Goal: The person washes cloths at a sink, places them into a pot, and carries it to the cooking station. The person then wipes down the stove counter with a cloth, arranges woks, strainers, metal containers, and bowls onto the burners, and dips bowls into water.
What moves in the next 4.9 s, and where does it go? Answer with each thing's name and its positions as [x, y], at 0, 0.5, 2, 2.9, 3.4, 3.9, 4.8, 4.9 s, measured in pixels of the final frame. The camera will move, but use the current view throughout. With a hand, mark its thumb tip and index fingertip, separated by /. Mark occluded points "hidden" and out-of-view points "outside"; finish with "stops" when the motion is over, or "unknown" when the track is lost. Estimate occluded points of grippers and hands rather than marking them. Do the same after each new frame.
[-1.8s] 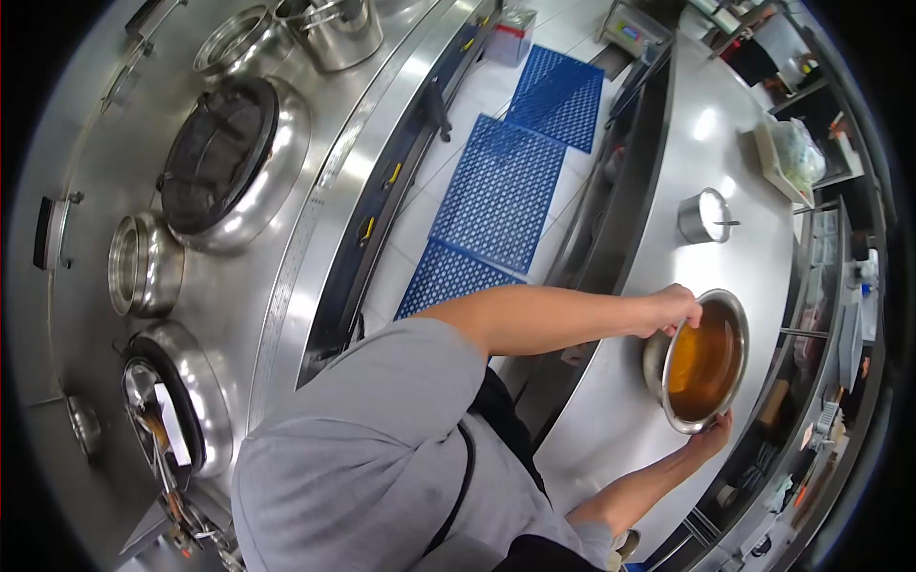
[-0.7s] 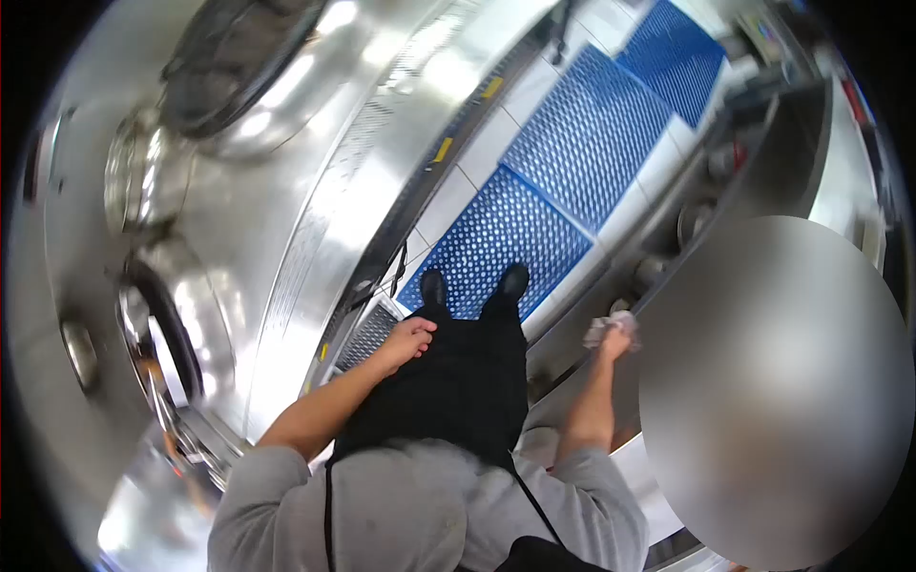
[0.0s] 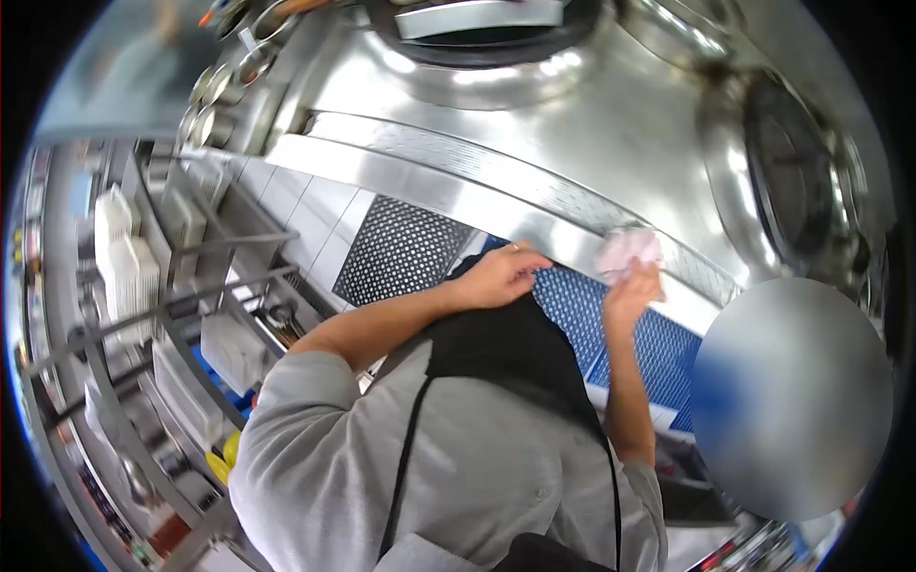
pale pink cloth: [628, 255] [417, 179] [739, 374] [797, 377] [798, 344] [744, 359] [594, 383] [593, 394]
left hand: [532, 281]/[547, 267] [470, 214]/[459, 190] [731, 369]/[735, 360] [783, 359]/[785, 357] [788, 320]/[785, 315] unknown
right hand: [624, 277]/[637, 259] [509, 213]/[508, 191] [717, 340]/[707, 325] [793, 422]/[791, 419] unknown

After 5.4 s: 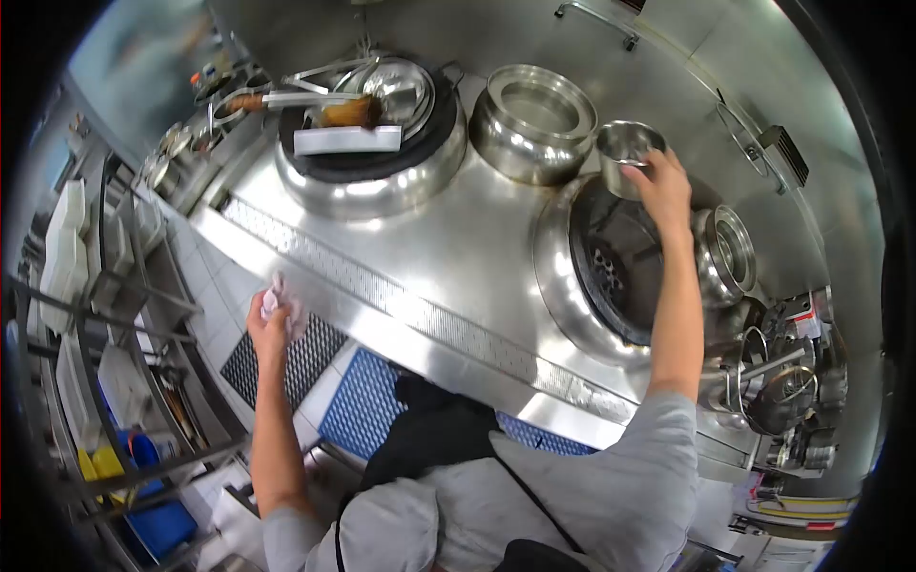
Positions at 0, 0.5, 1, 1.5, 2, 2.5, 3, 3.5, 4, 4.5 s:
pale pink cloth: [281, 305] [250, 237] stops
small steel cup: [630, 156] [553, 111] [523, 85] [518, 32] [533, 108] [516, 61] [519, 32] [525, 107] [515, 62] [531, 37]
left hand: [284, 308]/[277, 291] [254, 242]/[243, 233] stops
right hand: [630, 170]/[649, 165] [541, 115]/[544, 115] [516, 79]/[529, 80] [495, 47]/[501, 43] [525, 117]/[525, 114] [510, 65]/[517, 61] [501, 46]/[505, 40] [526, 119]/[525, 114] [507, 64]/[515, 57] [509, 48]/[512, 43]

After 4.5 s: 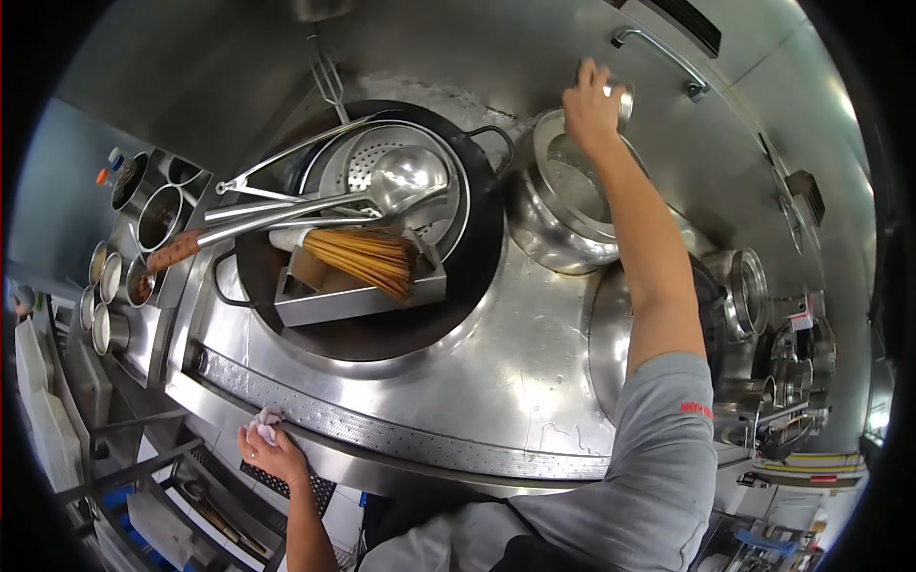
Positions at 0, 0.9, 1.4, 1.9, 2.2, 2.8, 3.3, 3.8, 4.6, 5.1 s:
pale pink cloth: [266, 426] [264, 424] [263, 426] [252, 472] [375, 457] [601, 155] [605, 221] [546, 150] [591, 145] [566, 271]
small steel cup: [610, 99] [594, 163] [595, 63] [416, 415] [344, 421] stops
left hand: [273, 432]/[253, 427] [274, 430]/[252, 425] [272, 430]/[253, 425] [234, 474]/[233, 465] [345, 450]/[355, 433] [493, 406]/[506, 382] [523, 419]/[532, 394] [487, 418]/[488, 397] [482, 415]/[483, 393] [565, 315]/[550, 288]
right hand: [576, 113]/[578, 101] [577, 153]/[591, 148] [554, 92]/[553, 80] [444, 450]/[454, 436] [398, 448]/[395, 426] [613, 136]/[616, 133] [619, 222]/[616, 211] [558, 160]/[547, 151] [605, 157]/[601, 145] [576, 278]/[568, 260]

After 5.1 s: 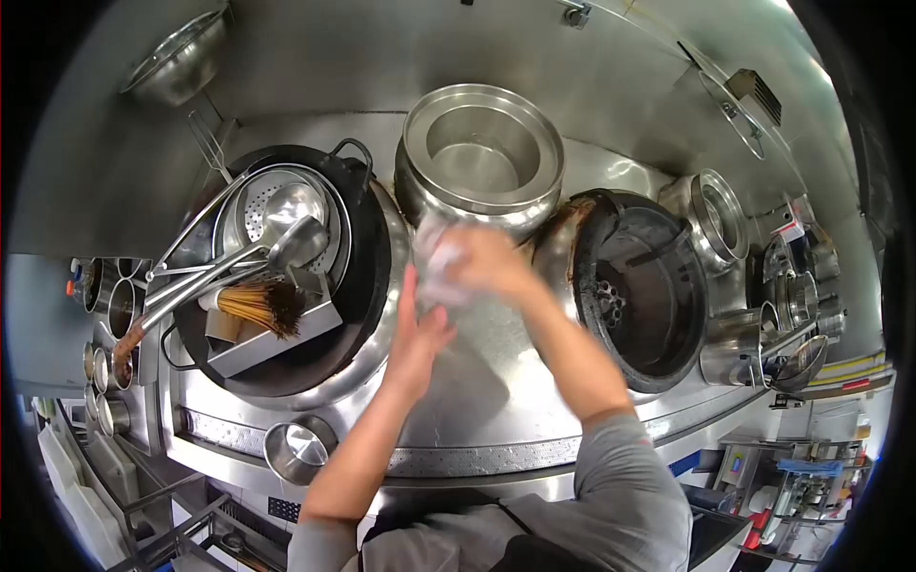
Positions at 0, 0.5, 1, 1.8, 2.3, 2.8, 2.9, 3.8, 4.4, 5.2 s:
pale pink cloth: [441, 262] [441, 359] [462, 268] [436, 216] [397, 194] [391, 357] [415, 364] [583, 405] [493, 294] [424, 213]
wide-rimmed steel insert pot: [482, 149] [482, 149] [480, 148] [491, 147] [538, 145] [474, 361] [480, 368] [533, 303] [606, 114] [479, 148]
left hand: [438, 312]/[427, 285] [448, 326]/[446, 318] [450, 224]/[445, 226] [426, 173]/[422, 175] [420, 118]/[418, 123] [448, 305]/[425, 297] [474, 322]/[446, 299] [625, 423]/[625, 418] [575, 213]/[574, 207] [433, 167]/[414, 175]
right hand: [453, 267]/[443, 250] [493, 191]/[492, 190] [518, 156]/[517, 151] [566, 145]/[565, 136] [644, 150]/[648, 141] [545, 397]/[543, 381] [530, 412]/[525, 400] [462, 353]/[459, 331] [600, 163]/[610, 156] [554, 136]/[559, 132]

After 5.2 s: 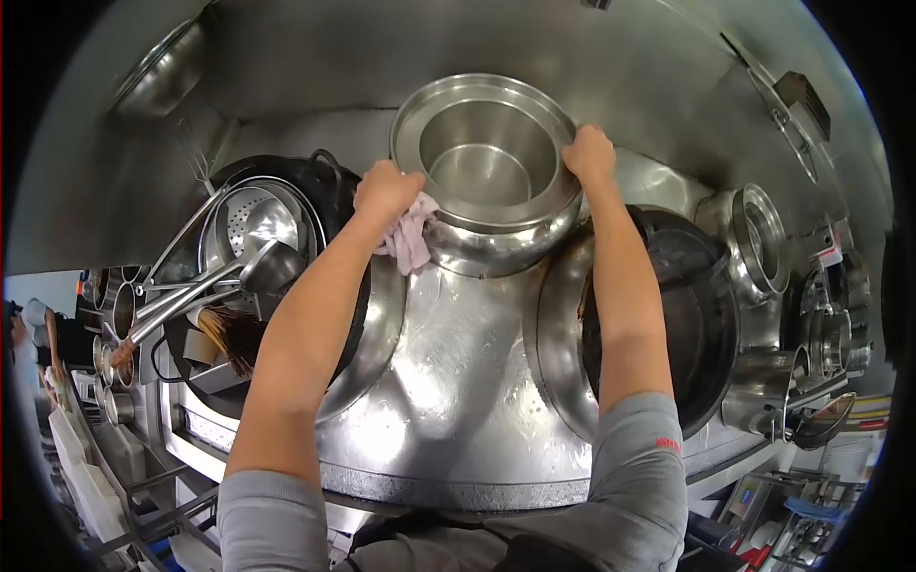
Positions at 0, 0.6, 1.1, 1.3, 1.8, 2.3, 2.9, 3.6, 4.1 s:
pale pink cloth: [409, 233] [200, 481] [301, 495] [401, 504] outside outside outside outside outside
small steel cup: [283, 466] [283, 466] [283, 466] [283, 466] [279, 463] [418, 393] [440, 309] stops
left hand: [420, 179]/[401, 187] [160, 441]/[183, 445] [238, 465]/[261, 467] [361, 513]/[378, 492] [286, 508]/[280, 497] [408, 450]/[413, 438] [513, 511]/[532, 496] outside outside
right hand: [574, 139]/[581, 135] outside [483, 302]/[470, 278] [415, 493]/[403, 466] outside/[445, 567] outside outside outside outside

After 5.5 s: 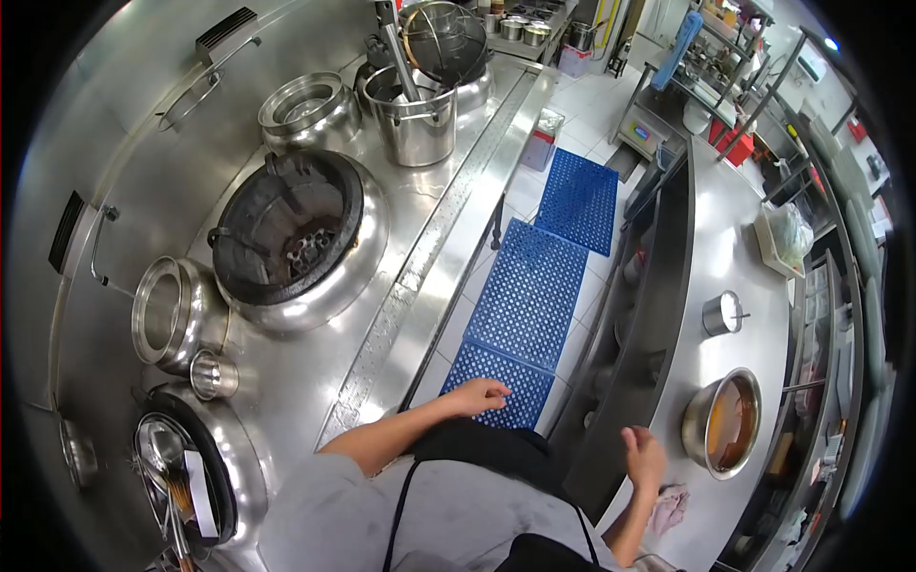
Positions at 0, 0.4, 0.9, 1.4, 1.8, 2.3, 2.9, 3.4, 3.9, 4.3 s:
mesh strainer with wooden handle: [442, 43] [442, 43] [442, 43] [441, 44] [434, 11] outside [211, 31] [217, 60] [225, 56] [225, 56]
left hand: [503, 404]/[508, 396] [496, 347]/[504, 340] [502, 244]/[504, 239] [454, 223]/[452, 217] [448, 117]/[428, 104] [438, 66]/[402, 60] [258, 68]/[256, 71] [190, 95]/[206, 91] [380, 144]/[391, 144] [441, 78]/[443, 80]
right hand: [629, 432]/[635, 434] [560, 350]/[572, 345] [523, 163]/[514, 163] [481, 59]/[471, 64] [485, 11]/[469, 10] outside [471, 67]/[464, 70] [477, 77]/[479, 82] [487, 98]/[486, 106] [499, 77]/[501, 80]

